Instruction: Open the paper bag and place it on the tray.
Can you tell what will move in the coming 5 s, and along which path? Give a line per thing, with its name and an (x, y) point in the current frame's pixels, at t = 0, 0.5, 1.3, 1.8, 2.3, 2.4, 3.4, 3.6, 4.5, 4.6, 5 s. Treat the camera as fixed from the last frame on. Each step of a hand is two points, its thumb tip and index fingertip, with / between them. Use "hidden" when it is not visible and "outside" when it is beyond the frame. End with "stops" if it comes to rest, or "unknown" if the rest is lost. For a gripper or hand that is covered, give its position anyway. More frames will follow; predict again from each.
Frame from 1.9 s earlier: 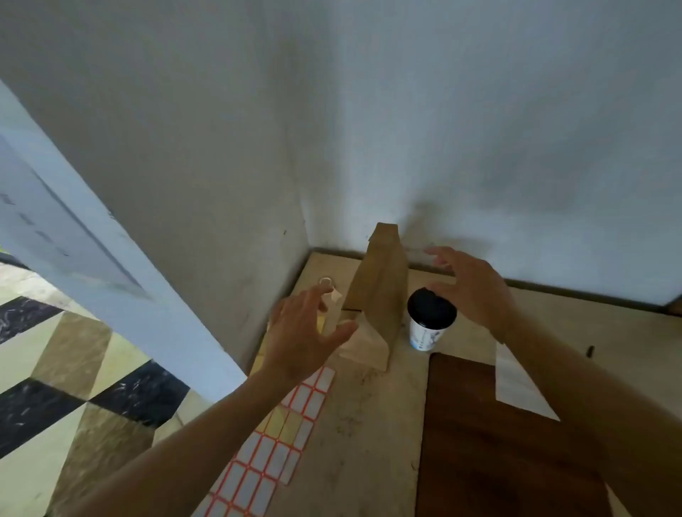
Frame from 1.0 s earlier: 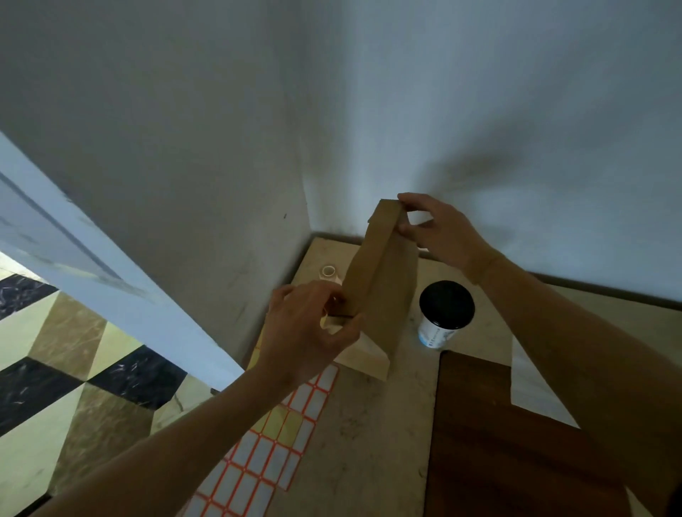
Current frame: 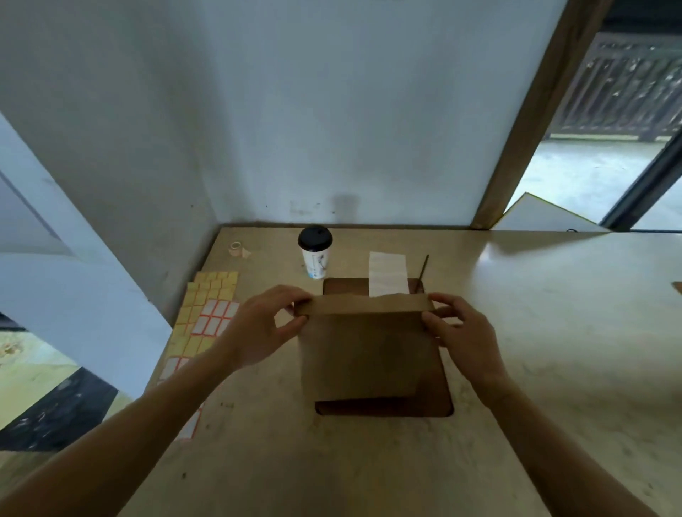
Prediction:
brown paper bag: (362, 348) (365, 377) (354, 379) (350, 384) (358, 387) (356, 387) (357, 376) (355, 373) (347, 358) (346, 356) (341, 341)
left hand: (304, 321)/(313, 297) (301, 346)/(307, 312) (315, 352)/(318, 325) (313, 360)/(317, 349) (321, 371)/(315, 364) (342, 358)/(329, 357) (301, 387)/(347, 332) (303, 386)/(347, 330) (319, 371)/(340, 310) (322, 373)/(342, 309) (318, 365)/(333, 298)
right hand: (426, 315)/(429, 294) (423, 352)/(426, 322) (389, 357)/(391, 328) (357, 355)/(374, 355) (345, 373)/(337, 347) (344, 375)/(340, 344) (366, 405)/(354, 324) (362, 406)/(344, 324) (347, 400)/(343, 313) (345, 396)/(346, 311) (342, 364)/(336, 303)

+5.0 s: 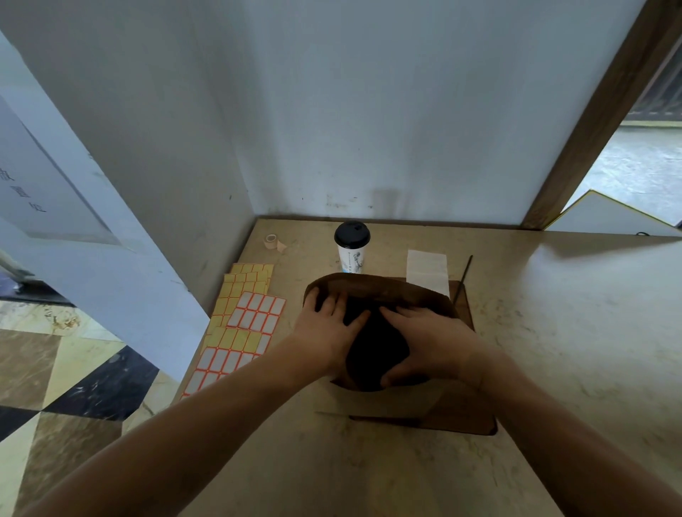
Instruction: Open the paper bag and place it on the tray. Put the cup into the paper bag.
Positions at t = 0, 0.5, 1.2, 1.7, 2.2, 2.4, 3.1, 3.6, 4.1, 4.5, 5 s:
brown paper bag: (378, 350) (385, 349) (395, 371) (391, 370) (379, 357) (369, 368) (369, 358) (368, 353) (379, 333) (380, 332) (367, 344)
white paper cup with black lid: (352, 247) (352, 247) (349, 246) (350, 244) (375, 243) (382, 300) (343, 338) hidden hidden hidden hidden
left hand: (352, 371)/(371, 302) (353, 373)/(373, 300) (346, 365)/(368, 300) (350, 372)/(369, 301) (349, 355)/(366, 298) (339, 353)/(362, 308) (328, 360)/(347, 293) (331, 371)/(344, 284) (332, 372)/(339, 283) (335, 372)/(343, 284) (335, 366)/(347, 282)
right hand: (380, 375)/(375, 307) (364, 238)/(368, 207) (348, 258)/(339, 224) (350, 253)/(347, 222) (364, 256)/(374, 192) (369, 314)/(379, 249) (360, 366)/(347, 313) (352, 343)/(335, 317) (324, 375)/(312, 324) (326, 375)/(315, 328) (354, 354)/(356, 285)

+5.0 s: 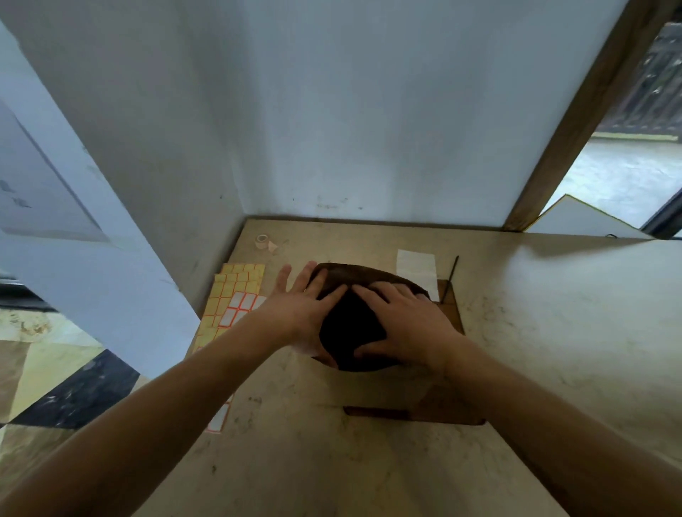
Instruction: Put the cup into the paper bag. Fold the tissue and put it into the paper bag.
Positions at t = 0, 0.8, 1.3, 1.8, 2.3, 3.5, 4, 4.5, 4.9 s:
white tissue: (418, 272) (418, 272) (418, 272) (418, 272) (418, 274) (418, 217) (381, 218) (357, 230) (367, 247)
left hand: (338, 360)/(347, 278) (364, 350)/(373, 277) (397, 244)/(396, 230) (393, 254)/(394, 248) (404, 270)/(403, 266) (398, 196)/(399, 195) (365, 179)/(367, 198) (333, 188)/(328, 223) (350, 197)/(346, 216)
right hand: (356, 348)/(357, 281) (382, 335)/(401, 278) (456, 263)/(462, 243) (437, 265)/(441, 255) (432, 275)/(432, 269) (433, 206)/(431, 208) (395, 192)/(390, 200) (391, 202)/(386, 231) (380, 216)/(390, 200)

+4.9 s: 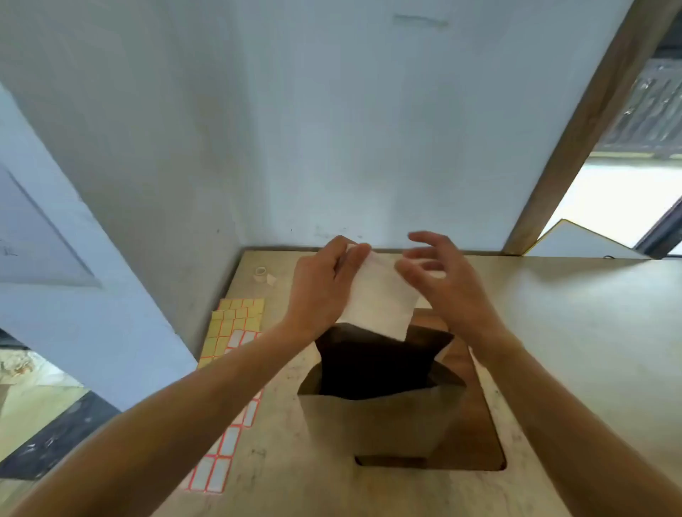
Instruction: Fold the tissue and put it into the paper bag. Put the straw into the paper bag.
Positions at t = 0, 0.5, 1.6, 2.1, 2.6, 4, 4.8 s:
white tissue: (379, 294) (379, 312) hidden hidden hidden (389, 402) (389, 402)
thin black straw: (450, 307) (450, 307) (450, 307) (450, 307) (450, 307) (458, 299) (430, 326)
left hand: (359, 242)/(355, 260) (346, 258)/(344, 279) (352, 428)/(376, 334) (353, 429)/(367, 327) (358, 422)/(374, 325) (366, 431)/(387, 331) (363, 430)/(384, 332)
right hand: (393, 263)/(399, 243) (378, 296)/(381, 309) (385, 383)/(379, 367) (372, 391)/(375, 380) (366, 388)/(368, 366) (447, 317)/(455, 311) (453, 349)/(455, 336)

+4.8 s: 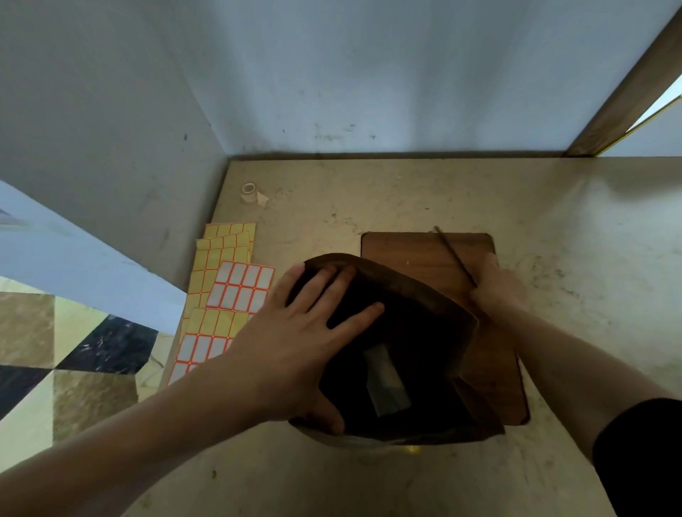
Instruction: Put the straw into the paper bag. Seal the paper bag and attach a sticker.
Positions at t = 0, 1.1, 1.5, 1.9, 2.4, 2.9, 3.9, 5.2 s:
brown paper bag: (394, 352) (378, 380) (379, 372) (377, 366) (379, 363) (393, 381) (371, 409) (369, 404)
thin black straw: (456, 257) (320, 304) hidden hidden hidden hidden hidden hidden
left hand: (352, 424)/(386, 298) (325, 364)/(373, 296) (332, 372)/(373, 293) (338, 371)/(373, 290) (340, 372)/(378, 293) (344, 393)/(376, 296) (319, 399)/(332, 303) (331, 334)/(336, 332)
right hand: (483, 287)/(487, 270) (370, 355)/(355, 345) (385, 345)/(385, 344) (371, 334)/(372, 314) (368, 338)/(370, 314) (422, 392)/(414, 301) (446, 407)/(446, 353) (389, 394)/(392, 363)

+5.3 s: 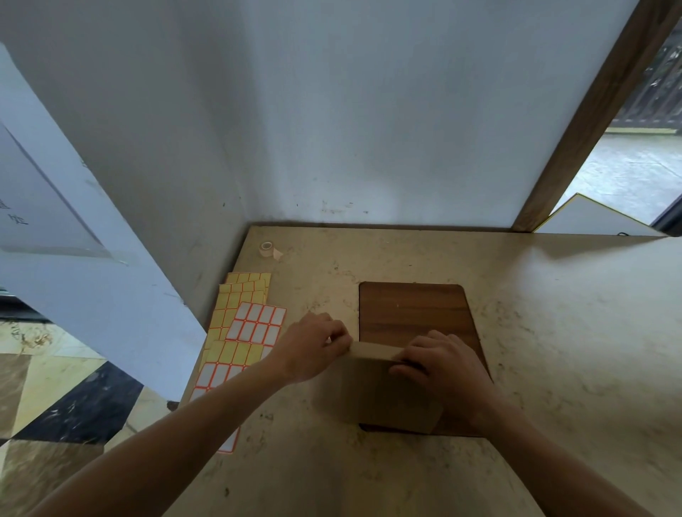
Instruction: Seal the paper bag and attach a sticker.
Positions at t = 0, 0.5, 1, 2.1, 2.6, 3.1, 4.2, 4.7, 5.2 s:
brown paper bag: (378, 386) (387, 389) (377, 383) (403, 359) (412, 349) (410, 342) (405, 349) stops
sheet of red-bordered white stickers: (221, 375) (221, 375) (221, 375) (221, 375) (221, 375) (221, 375) (221, 375) (208, 381) (202, 378)
left hand: (351, 337)/(348, 343) (385, 356)/(383, 346) (322, 344)/(318, 351) (347, 319)/(351, 318) (361, 315)/(365, 311) (307, 317)/(307, 309) (214, 365)/(209, 340) (224, 371)/(222, 339) (219, 358)/(214, 343)
right hand: (394, 365)/(393, 359) (391, 358)/(389, 358) (414, 357)/(406, 352) (468, 329)/(461, 320) (475, 328)/(468, 317) (438, 315)/(443, 303) (245, 363)/(258, 334) (245, 369)/(257, 341) (241, 361)/(246, 344)

